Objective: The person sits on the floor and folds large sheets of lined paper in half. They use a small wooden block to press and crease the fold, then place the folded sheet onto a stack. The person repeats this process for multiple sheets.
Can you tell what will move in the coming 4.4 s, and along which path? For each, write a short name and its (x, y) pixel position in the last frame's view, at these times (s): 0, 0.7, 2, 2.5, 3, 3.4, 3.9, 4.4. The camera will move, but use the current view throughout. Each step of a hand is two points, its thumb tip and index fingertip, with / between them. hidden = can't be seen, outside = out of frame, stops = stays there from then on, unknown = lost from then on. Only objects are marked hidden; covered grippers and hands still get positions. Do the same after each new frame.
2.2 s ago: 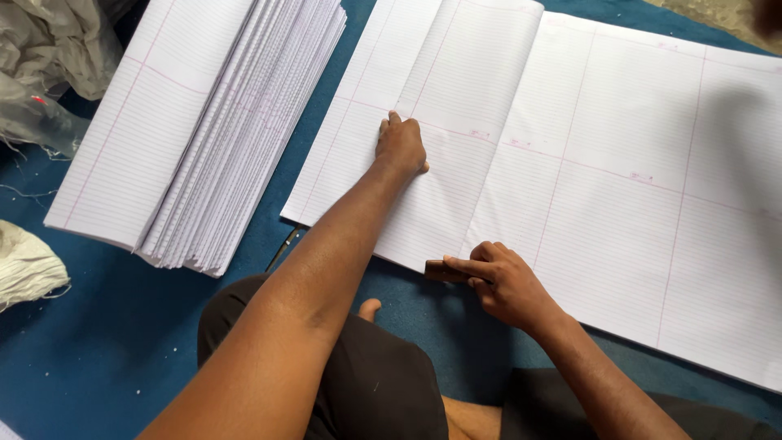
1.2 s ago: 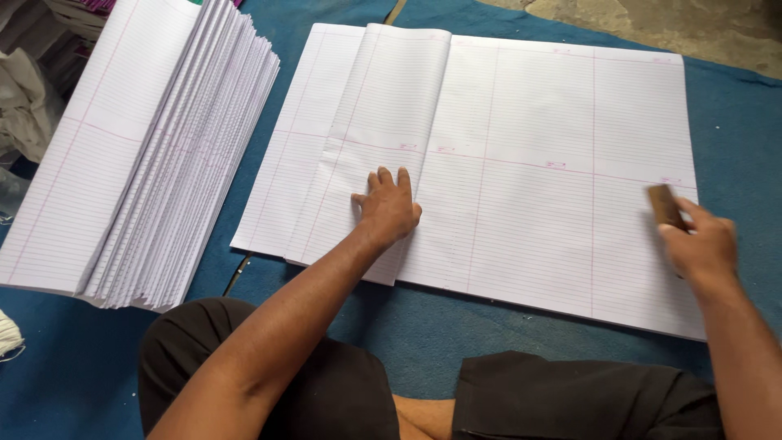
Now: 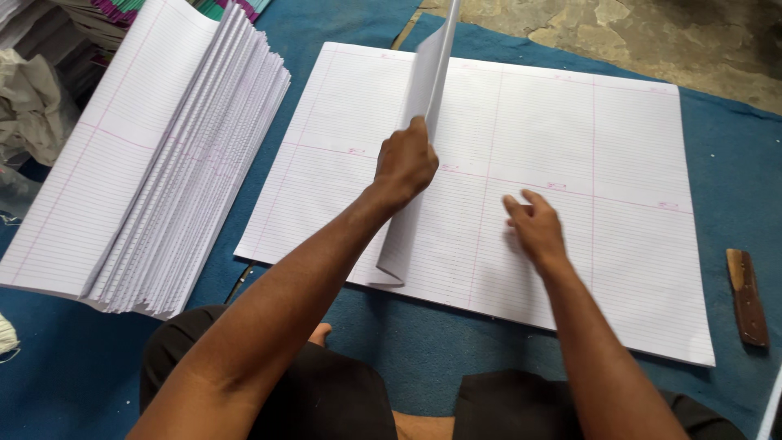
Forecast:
bunch of lined paper sheets: (422, 147) (405, 163) (109, 110) (108, 139) (124, 139) (110, 141) stops
left hand: (426, 142)/(420, 129) (367, 177)/(358, 169) (79, 120)/(77, 97) (88, 154)/(84, 126) (99, 148)/(97, 130) (250, 114)/(244, 90) (385, 231)/(384, 216) (496, 250)/(501, 248)
right hand: (508, 199)/(526, 193) (432, 205)/(442, 211) (136, 154)/(172, 139) (117, 190)/(185, 142) (129, 173)/(202, 157) (295, 160)/(322, 152) (472, 241)/(485, 221) (653, 286)/(685, 283)

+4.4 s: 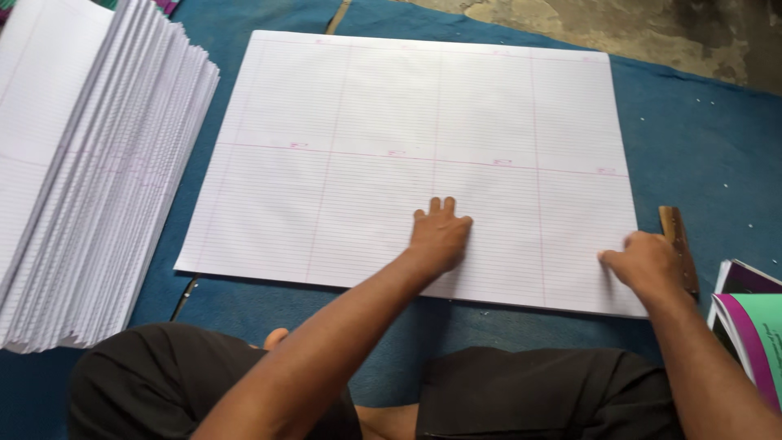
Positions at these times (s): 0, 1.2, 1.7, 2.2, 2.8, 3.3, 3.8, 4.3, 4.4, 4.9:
left hand: (453, 236)/(458, 234) (572, 252)/(563, 235) (581, 184)/(575, 200) (553, 144)/(560, 161) (589, 133)/(555, 136) (592, 141)/(555, 135) (589, 153)/(548, 123) (600, 148)/(580, 140) stops
right hand: (598, 256)/(625, 250) (644, 278)/(641, 300) (608, 302)/(627, 317) (611, 323)/(645, 337) (603, 322)/(630, 336) (604, 323)/(629, 339) (604, 323)/(630, 337) stops

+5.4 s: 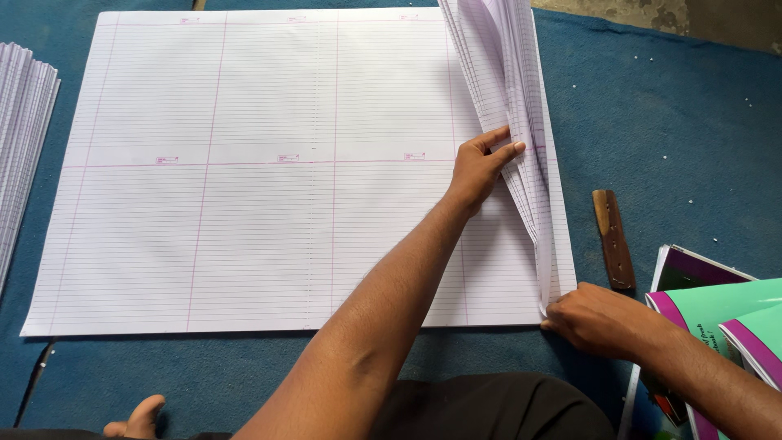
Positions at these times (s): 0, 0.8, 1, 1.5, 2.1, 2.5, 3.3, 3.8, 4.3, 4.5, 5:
left hand: (521, 145)/(510, 130) (529, 144)/(511, 130) (525, 145)/(512, 129) (521, 145)/(518, 154) (509, 155)/(516, 131) (535, 150)/(515, 138) (534, 148)/(519, 143) (517, 148)/(515, 157) (507, 141)/(507, 151) (512, 140)/(510, 139) (515, 139)/(498, 120)
right hand: (544, 327)/(569, 338) (545, 327)/(568, 336) (545, 327)/(570, 336) (545, 327)/(569, 337) (543, 327)/(569, 338) (543, 329)/(568, 338) (543, 328)/(568, 339) (545, 329)/(571, 339) (555, 195)/(570, 228) (557, 145)/(542, 167) (565, 189)/(564, 202)

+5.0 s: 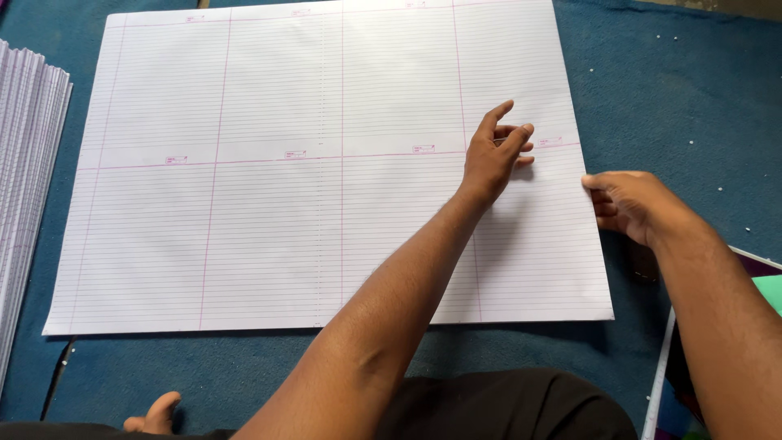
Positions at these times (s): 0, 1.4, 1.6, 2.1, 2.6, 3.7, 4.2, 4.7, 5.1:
bunch of lined paper sheets: (342, 156) (421, 148) (386, 148) (335, 144) (323, 148) (328, 156) (336, 159) (332, 160) (317, 158)
left hand: (529, 126)/(511, 105) (298, 178)/(295, 177) (235, 183)/(228, 182) (141, 182)/(116, 178) (118, 181)/(103, 174) (107, 177)/(106, 176) (197, 176)/(205, 169) (259, 209)/(234, 163) (258, 208)/(245, 162)
right hand: (583, 177)/(583, 191) (398, 192)/(428, 154) (367, 194)/(395, 146) (315, 186)/(346, 135) (303, 188)/(335, 140) (311, 172)/(336, 130) (308, 175)/(338, 132) (316, 179)/(348, 145) (404, 187)/(414, 160)

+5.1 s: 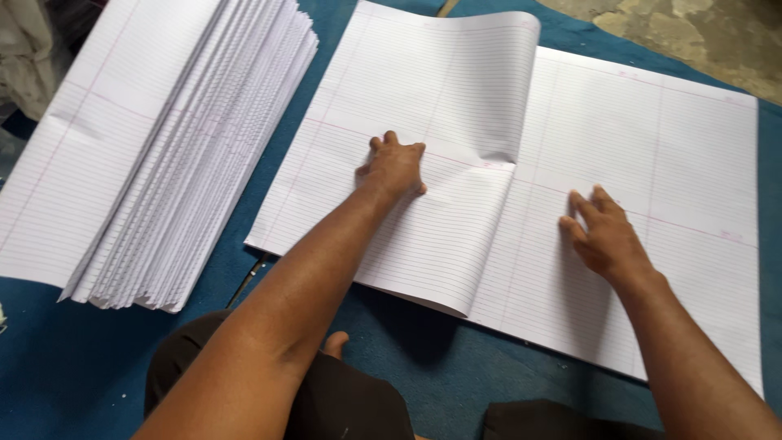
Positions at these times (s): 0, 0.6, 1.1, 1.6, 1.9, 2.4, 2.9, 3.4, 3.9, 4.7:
small brown wooden block: hidden outside outside (599, 217) (506, 219) (520, 173) (545, 80) (558, 46) (535, 104) (494, 286)
bunch of lined paper sheets: (495, 165) (483, 167) (471, 162) (459, 157) (440, 153) (432, 149) (424, 154) (422, 158) (426, 155) (427, 148)
left hand: (427, 193)/(425, 149) (409, 187)/(454, 162) (441, 210)/(452, 162) (452, 213)/(456, 159) (451, 213)/(455, 160) (452, 214)/(456, 161) (452, 211)/(456, 161) (449, 210)/(456, 162) (453, 214)/(459, 163) (453, 205)/(444, 153)
right hand: (562, 216)/(574, 194) (771, 325)/outside (778, 315)/outside (607, 224)/(589, 200) (509, 229)/(490, 198) (530, 187)/(510, 159) (551, 97)/(545, 66) (556, 72)/(565, 40) (539, 121)/(529, 93) (503, 285)/(476, 268)

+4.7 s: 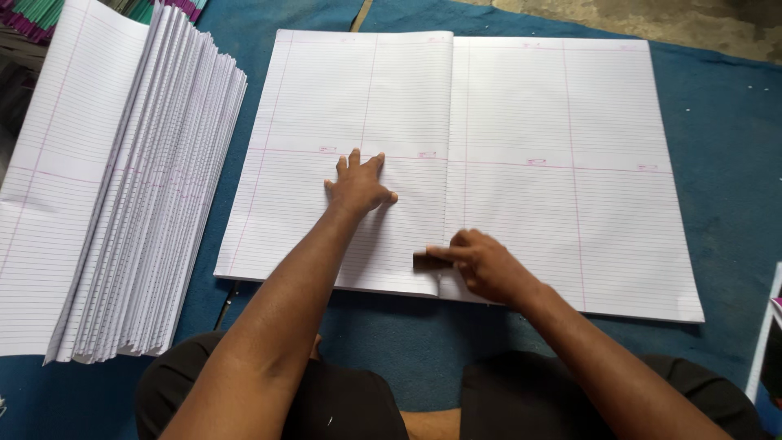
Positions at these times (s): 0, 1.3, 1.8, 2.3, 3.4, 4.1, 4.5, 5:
small brown wooden block: (442, 262) (594, 236) stops
bunch of lined paper sheets: (362, 153) (364, 152) (360, 153) (408, 165) (432, 157) (405, 162) (396, 160) (392, 161)
left hand: (397, 199)/(380, 155) (400, 238)/(385, 201) (400, 234)/(384, 208) (372, 212)/(354, 197) (339, 196)/(342, 194) (358, 194)/(347, 196) (353, 195)/(346, 194) (349, 197)/(345, 193)
right hand: (454, 260)/(427, 250) (503, 205)/(517, 191) (434, 182)/(448, 183) (493, 182)/(490, 190) (467, 197)/(483, 160) (401, 197)/(425, 163) (388, 202)/(411, 166) (417, 182)/(435, 152)

